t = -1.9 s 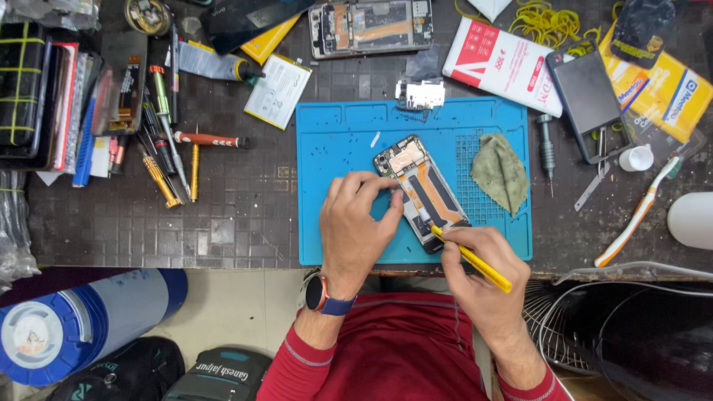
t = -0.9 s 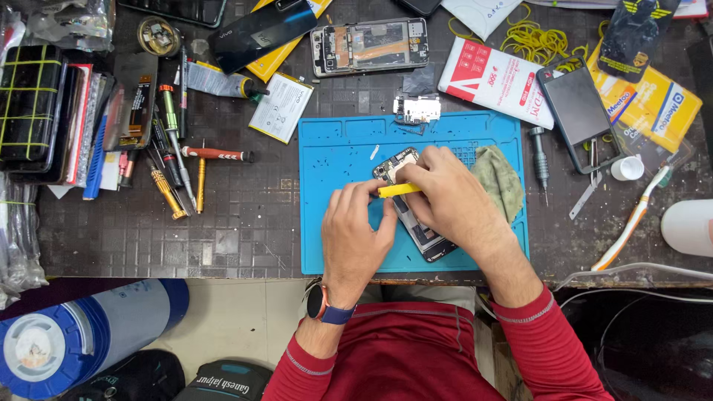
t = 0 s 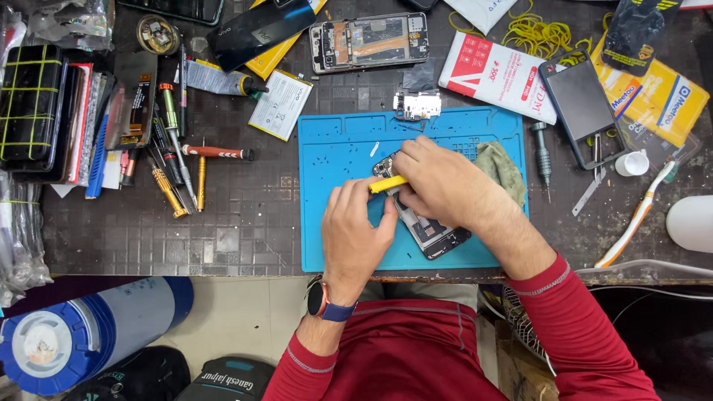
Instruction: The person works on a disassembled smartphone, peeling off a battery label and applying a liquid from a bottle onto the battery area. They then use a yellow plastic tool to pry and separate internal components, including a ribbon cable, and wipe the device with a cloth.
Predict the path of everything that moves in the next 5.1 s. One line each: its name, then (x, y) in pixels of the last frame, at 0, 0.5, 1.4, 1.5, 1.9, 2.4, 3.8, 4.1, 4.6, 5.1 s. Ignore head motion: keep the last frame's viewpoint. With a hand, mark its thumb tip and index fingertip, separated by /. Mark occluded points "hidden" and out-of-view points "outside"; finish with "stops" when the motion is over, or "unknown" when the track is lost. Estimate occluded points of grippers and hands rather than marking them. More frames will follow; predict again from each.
yellow utility knife: (389, 184) (396, 194) (431, 232) (435, 233) (449, 239) (460, 238) (428, 250) (440, 272) (446, 234) (441, 219)
left hand: (390, 201)/(378, 180) (388, 202)/(382, 180) (392, 200)/(385, 180) (391, 201)/(385, 182) (390, 202)/(384, 183) (396, 205)/(395, 185) (416, 235)/(415, 225) (419, 234)/(412, 229) (417, 227)/(409, 221) (417, 225)/(411, 216)
right hand: (406, 192)/(403, 171) (410, 199)/(402, 181) (453, 234)/(430, 212) (454, 235)/(432, 212) (457, 246)/(432, 222) (460, 249)/(444, 231) (437, 247)/(429, 224) (431, 242)/(436, 233) (437, 228)/(444, 213) (432, 212)/(432, 200)

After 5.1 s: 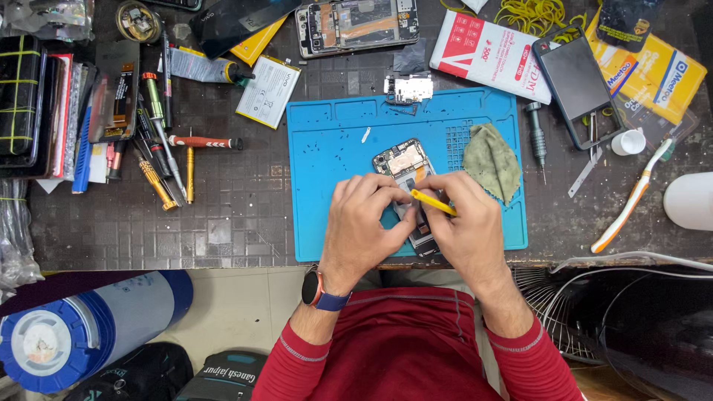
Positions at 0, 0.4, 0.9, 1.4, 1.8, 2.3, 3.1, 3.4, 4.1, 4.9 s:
yellow utility knife: (435, 203) (433, 175) (425, 159) (409, 158) (406, 156) (418, 159) (434, 222) (434, 219) (490, 198) (513, 175)
left hand: (411, 210)/(404, 201) (406, 202)/(395, 196) (408, 214)/(397, 207) (408, 238)/(409, 231) (403, 255)/(410, 246) (395, 253)/(385, 249) (407, 223)/(401, 220) (405, 233)/(407, 212) (411, 235)/(406, 217) (394, 210)/(384, 197)
right hand: (425, 196)/(425, 183) (412, 180)/(418, 175) (408, 171)/(416, 168) (404, 165)/(421, 169) (407, 167)/(421, 168) (416, 170)/(413, 165) (417, 232)/(422, 217) (425, 229)/(424, 212) (466, 204)/(491, 192) (503, 182)/(520, 171)

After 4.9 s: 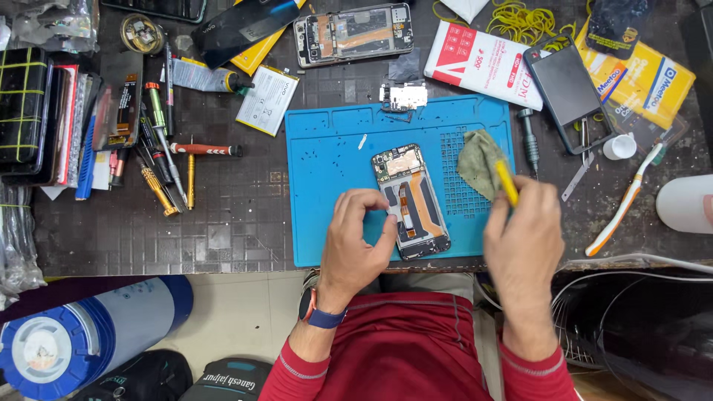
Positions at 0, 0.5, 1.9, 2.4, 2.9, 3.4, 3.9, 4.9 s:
disassembled smartphone: (411, 202) (408, 198) (387, 207) (398, 186) (403, 204) (402, 206) (402, 210) (398, 215)
yellow utility knife: (507, 184) (424, 211) (489, 221) (529, 214) (576, 180) (502, 182) (475, 165) (465, 168)
left hand: (391, 218)/(380, 206) (370, 213)/(366, 203) (353, 194)/(370, 173) (377, 150)/(417, 141) (362, 156)/(437, 169) (357, 170)/(438, 179) (367, 164)/(416, 167) (365, 164)/(401, 158)
right hand: (497, 191)/(514, 180) (395, 241)/(442, 202) (473, 222)/(462, 226) (504, 222)/(511, 205) (572, 190)/(552, 153) (482, 185)/(477, 170) (443, 173)/(451, 155) (425, 167)/(433, 156)

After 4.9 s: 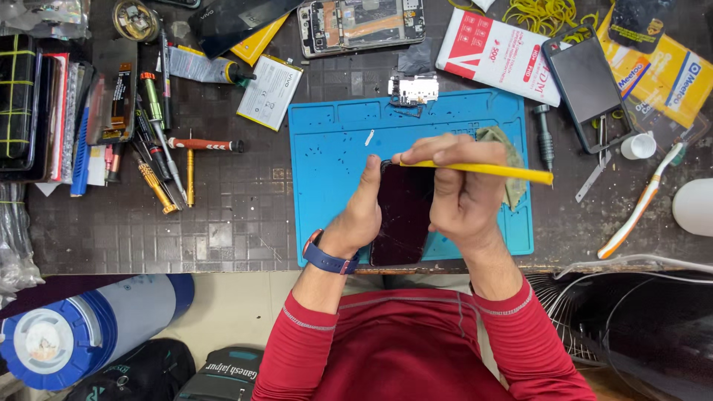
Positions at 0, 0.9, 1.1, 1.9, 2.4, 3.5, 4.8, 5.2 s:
disassembled smartphone: (403, 213) (404, 214) (407, 215) (430, 205) (427, 205) (412, 226) (410, 199) (412, 200)
yellow utility knife: (477, 168) (460, 108) (499, 157) (539, 151) (513, 125) (570, 218) (560, 209) (564, 170)
left hand: (370, 159)/(408, 153) (364, 160)/(437, 183) (374, 169)/(443, 183) (403, 184)/(469, 187) (398, 180)/(456, 180) (360, 190)/(443, 189) (380, 181)/(447, 189) (379, 183)/(451, 193)
right hand: (435, 167)/(443, 154) (442, 122)/(433, 113) (456, 169)/(459, 145) (490, 176)/(488, 156) (477, 150)/(470, 144) (543, 218)/(543, 202) (523, 208)/(534, 185) (534, 181)/(523, 170)

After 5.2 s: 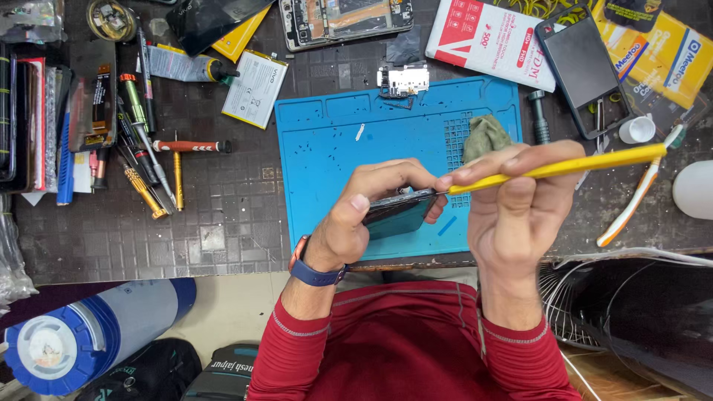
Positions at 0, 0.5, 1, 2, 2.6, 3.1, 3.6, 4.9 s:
disassembled smartphone: (398, 206) (402, 213) (404, 217) (402, 215) (398, 222) (403, 233) (406, 227) (398, 213)
yellow utility knife: (557, 169) (537, 146) (559, 266) (551, 164) (567, 234) (562, 254) (564, 235) (568, 252)
left hand: (359, 193)/(441, 195) (354, 209)/(439, 205) (365, 217)/(439, 211) (358, 209)/(433, 210) (401, 237)/(356, 225) (433, 226)/(433, 248) (436, 227)/(420, 243) (449, 216)/(435, 213)
right hand: (525, 182)/(515, 170) (518, 161)/(501, 162) (522, 264)/(530, 229) (516, 189)/(503, 180) (515, 242)/(515, 218) (515, 256)/(516, 228) (518, 243)/(512, 228) (530, 248)/(529, 230)

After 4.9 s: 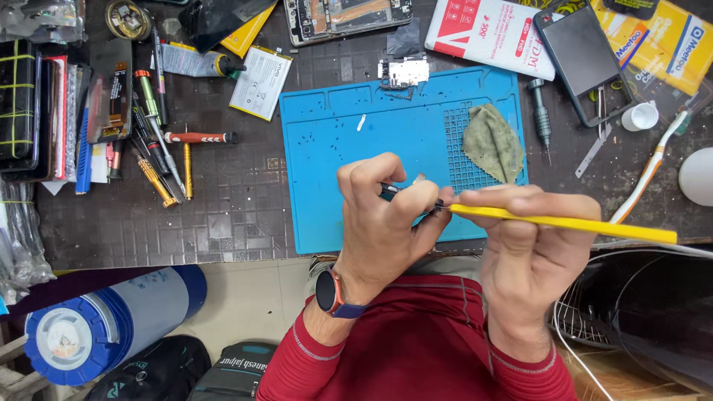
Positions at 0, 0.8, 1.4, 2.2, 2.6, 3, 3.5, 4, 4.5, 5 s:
yellow utility knife: (561, 223) (504, 286) (471, 287) (516, 275) (534, 266) (552, 225) (543, 246) (542, 200) (516, 298) (541, 208)
left hand: (448, 199)/(431, 191) (447, 190)/(427, 188) (446, 192)/(429, 185) (446, 192)/(427, 185) (448, 192)/(429, 183) (445, 196)/(426, 189) (447, 199)/(425, 194) (446, 206)/(423, 202) (447, 207)/(427, 208) (446, 212)/(424, 208)
right hand: (523, 220)/(524, 204) (476, 264)/(507, 261) (449, 254)/(480, 267) (487, 253)/(518, 242) (491, 238)/(517, 228) (517, 218)/(525, 205) (503, 241)/(520, 222) (516, 204)/(508, 200) (474, 273)/(505, 253) (505, 214)/(503, 209)

